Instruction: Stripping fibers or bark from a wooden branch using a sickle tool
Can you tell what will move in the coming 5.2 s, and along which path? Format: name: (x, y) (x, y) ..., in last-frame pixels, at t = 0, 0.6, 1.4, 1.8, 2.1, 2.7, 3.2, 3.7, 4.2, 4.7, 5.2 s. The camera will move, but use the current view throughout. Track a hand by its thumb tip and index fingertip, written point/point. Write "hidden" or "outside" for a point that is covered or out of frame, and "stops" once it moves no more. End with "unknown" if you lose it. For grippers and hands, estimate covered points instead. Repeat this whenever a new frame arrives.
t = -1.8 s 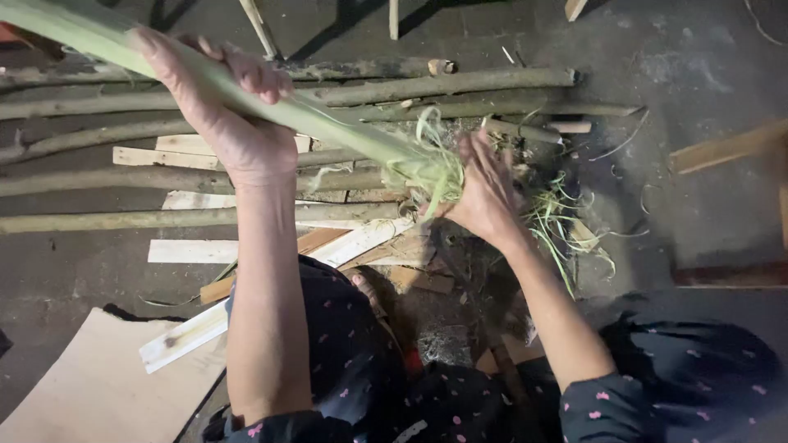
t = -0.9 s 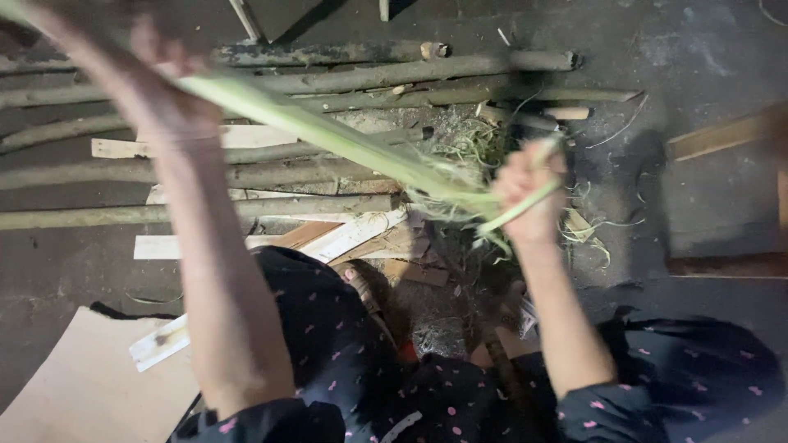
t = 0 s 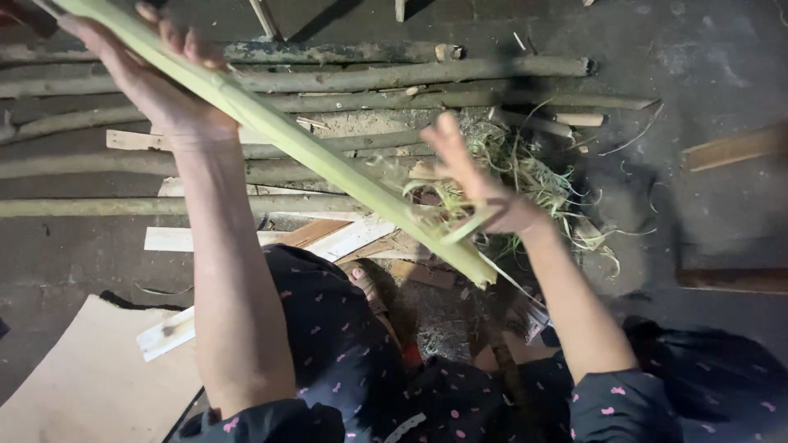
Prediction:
pale green peeled branch: (265, 121) (238, 136) (292, 138) (259, 142) (239, 128) (244, 91) (259, 68) (296, 90) (273, 86) (291, 100) (332, 170)
sickle with wooden handle: (489, 322) (489, 322) (489, 322) (489, 322) (489, 322) (489, 322) (489, 322) (489, 322) (489, 322) (492, 279) (459, 262)
bunch of green bark shavings: (462, 219) (581, 176) hidden hidden hidden hidden hidden hidden hidden hidden hidden
thin green bark strip: hidden hidden (389, 201) (525, 170) (569, 192) hidden hidden hidden hidden hidden hidden
left hand: (72, 45)/(153, 30) (7, 84)/(82, 77) (118, 25)/(195, 32) (54, 49)/(128, 44) (43, 74)/(105, 54) (60, 50)/(122, 16) (206, 44)/(270, 56) (214, 39)/(285, 65) (159, 35)/(217, 35) (290, 50)/(287, 64) (313, 128)/(308, 143)
right hand: (438, 237)/(458, 111) (620, 149)/(610, 174) (380, 218)/(364, 177) (581, 168)/(584, 189) (581, 177)/(581, 175) (515, 185)/(516, 162) (417, 162)/(427, 119) (474, 102)/(471, 118) (536, 224)/(563, 202) (465, 253)/(468, 257) (403, 244)/(403, 244)

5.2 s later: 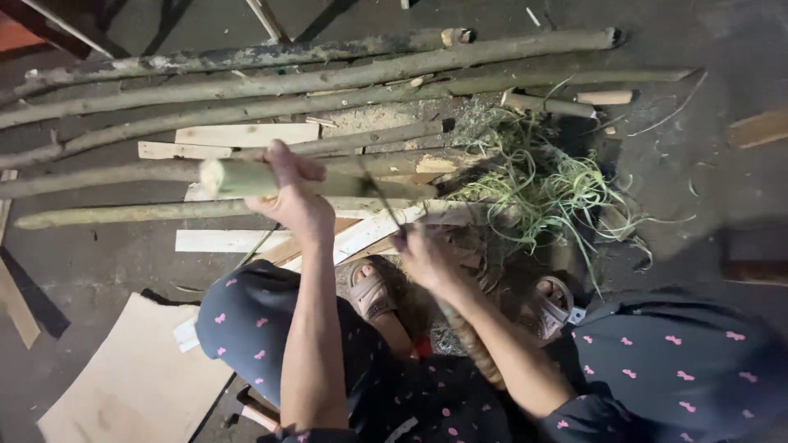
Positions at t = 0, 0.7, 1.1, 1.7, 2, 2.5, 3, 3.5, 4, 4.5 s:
pale green peeled branch: (302, 182) (297, 189) (302, 189) (346, 200) (435, 196) (425, 184) (322, 190) (410, 195) (352, 214) (324, 234)
sickle with wooden handle: (431, 273) (451, 251) (456, 259) (490, 315) (529, 325) (628, 355) (581, 353) (502, 332) (563, 337) (542, 363)
left hand: (277, 142)/(276, 157) (263, 154)/(255, 170) (281, 160)/(273, 169) (387, 192)/(380, 169) (459, 208)/(459, 158) (462, 187)/(456, 175) (369, 172)/(365, 175) (340, 178)/(355, 192) (284, 196)/(310, 210) (259, 221)/(301, 233)
right hand: (401, 245)/(402, 244) (419, 229)/(427, 233) (424, 226)/(431, 234) (466, 238)/(449, 245) (481, 255)/(469, 251) (524, 261)/(506, 261) (547, 246)/(524, 239) (468, 253)/(459, 263) (518, 250)/(512, 262) (503, 256)/(502, 266)

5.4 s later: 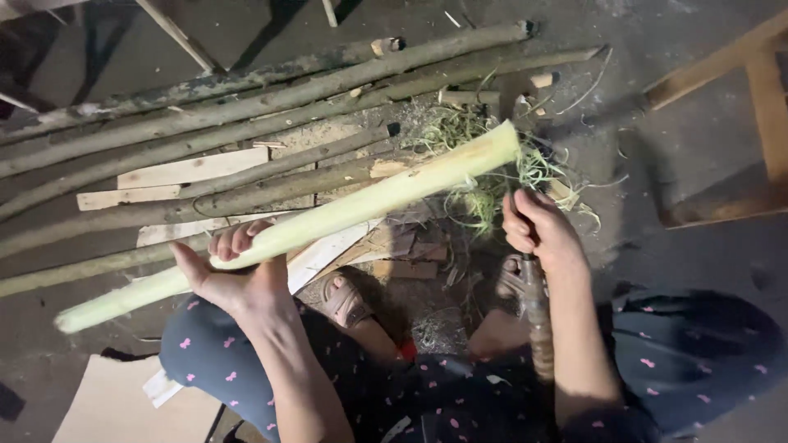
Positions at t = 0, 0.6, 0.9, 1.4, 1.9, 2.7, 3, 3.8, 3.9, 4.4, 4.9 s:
pale green peeled branch: (302, 226) (264, 232) (283, 228) (284, 235) (234, 256) (234, 243) (243, 183) (269, 174) (274, 166) (212, 218) (229, 242)
sickle with wooden handle: (526, 234) (507, 225) (473, 237) (468, 238) (470, 214) (450, 225) (542, 215) (751, 323) (741, 291) (501, 244) (466, 295)
long green bark strip: hidden hidden hidden hidden hidden (388, 241) (425, 209) (657, 211) (649, 241) (477, 225) hidden
left hand: (163, 251)/(211, 263) (176, 234)/(207, 228) (193, 227)/(222, 226) (201, 231)/(234, 241) (195, 241)/(241, 248) (237, 223)/(272, 232) (317, 196)/(319, 185) (322, 183)/(317, 176) (319, 178)/(310, 176) (163, 213)/(183, 194) (143, 253)/(180, 232)
right hand: (524, 192)/(515, 209) (511, 220)/(497, 236) (475, 230)/(466, 245) (454, 239)/(449, 245) (436, 228)/(451, 181) (453, 255)/(461, 267) (576, 241)/(572, 253) outside (747, 225)/(759, 199) (486, 232)/(481, 226) (461, 231)/(471, 217)

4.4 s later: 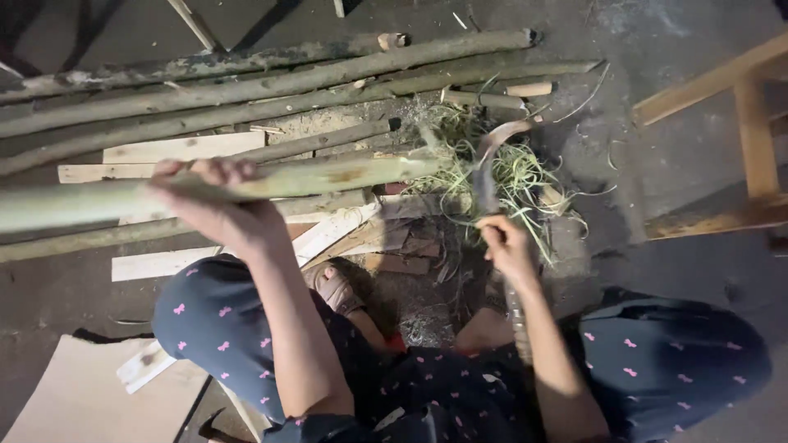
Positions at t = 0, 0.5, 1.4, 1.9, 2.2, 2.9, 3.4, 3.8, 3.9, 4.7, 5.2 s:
pale green peeled branch: (215, 191) (232, 215) (234, 231) (229, 235) (232, 230) (214, 179) (224, 216) (236, 218) (234, 214) (205, 202) (240, 219)
sickle with wooden handle: (499, 240) (461, 289) (461, 289) (461, 289) (461, 289) (461, 289) (461, 289) (461, 289) (461, 289) (528, 220) (486, 238)
left hand: (166, 180)/(187, 164) (143, 219)/(183, 201) (123, 248)/(164, 214) (123, 248)/(165, 220) (121, 244)/(168, 211) (212, 214)/(263, 168) (154, 235)/(158, 178) (149, 243)/(132, 190) (148, 241)/(145, 195) (171, 206)/(172, 188) (185, 217)/(204, 211)
right hand: (482, 229)/(478, 223) (457, 227)/(467, 214) (526, 196)/(544, 164) (525, 209)/(523, 211) (530, 203)/(554, 192) (378, 237)/(376, 210) (523, 173)/(519, 187) (484, 223)/(507, 196) (447, 245)/(478, 205) (543, 193)/(517, 191) (485, 216)/(472, 211)

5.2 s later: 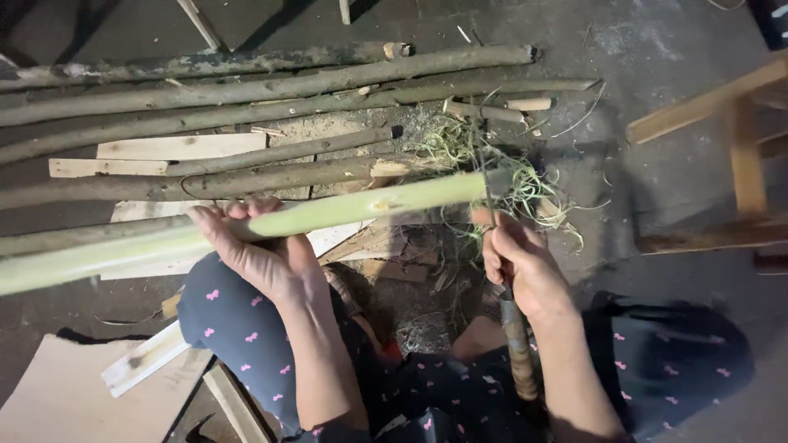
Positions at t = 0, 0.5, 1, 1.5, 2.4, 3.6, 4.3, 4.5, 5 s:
pale green peeled branch: (252, 225) (336, 260) (396, 279) (371, 280) (355, 274) (353, 268) (369, 251) (365, 263) (374, 260)
sickle with wooden handle: (500, 252) (521, 241) (530, 242) (459, 254) (535, 243) (450, 246) (421, 263) (472, 239) (425, 269)
left hand: (198, 222)/(217, 216) (271, 248)/(360, 198) (376, 251)/(418, 251) (370, 243)/(400, 256) (345, 259)/(374, 246) (375, 223)/(398, 210) (385, 221)/(408, 208) (377, 229)/(403, 221) (377, 230)/(405, 224)
right hand: (497, 230)/(482, 224) (537, 206)/(510, 203) (539, 209)/(518, 200) (452, 238)/(440, 248) (540, 201)/(529, 220) (452, 236)/(450, 251) (431, 260)/(426, 264) (465, 224)/(465, 246) (449, 251)/(451, 261)

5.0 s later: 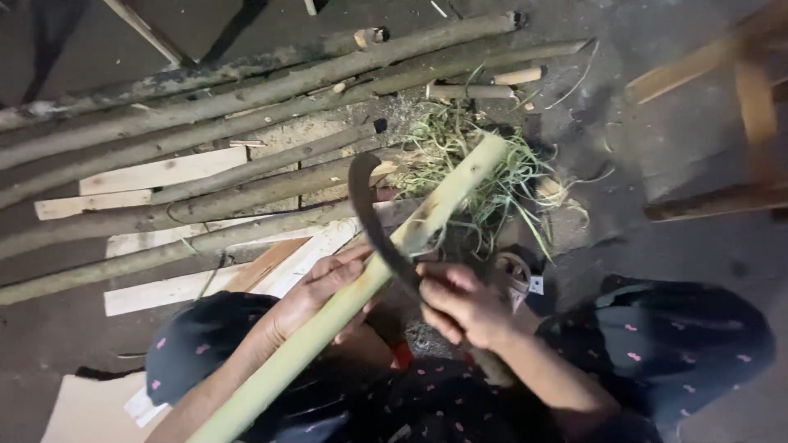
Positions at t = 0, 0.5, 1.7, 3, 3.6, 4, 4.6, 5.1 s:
pale green peeled branch: (355, 293) (368, 299) (373, 296) (222, 229) (251, 163) (265, 153) (360, 140) (386, 146)
sickle with wooden handle: (416, 283) (493, 258) (459, 297) stops
left hand: (353, 263)/(386, 247) (363, 303)/(386, 268) (365, 319)/(385, 270) (231, 133)/(252, 118) (164, 106)/(211, 108) (214, 96)/(239, 104) (388, 158)/(369, 136) (382, 168)/(384, 130)
right hand: (436, 267)/(439, 277) (474, 219)/(475, 210) (507, 162)/(522, 166) (598, 194)/(596, 194) (525, 158)/(523, 161) (364, 299)/(359, 253) (350, 129)/(389, 115) (404, 135)/(401, 140)

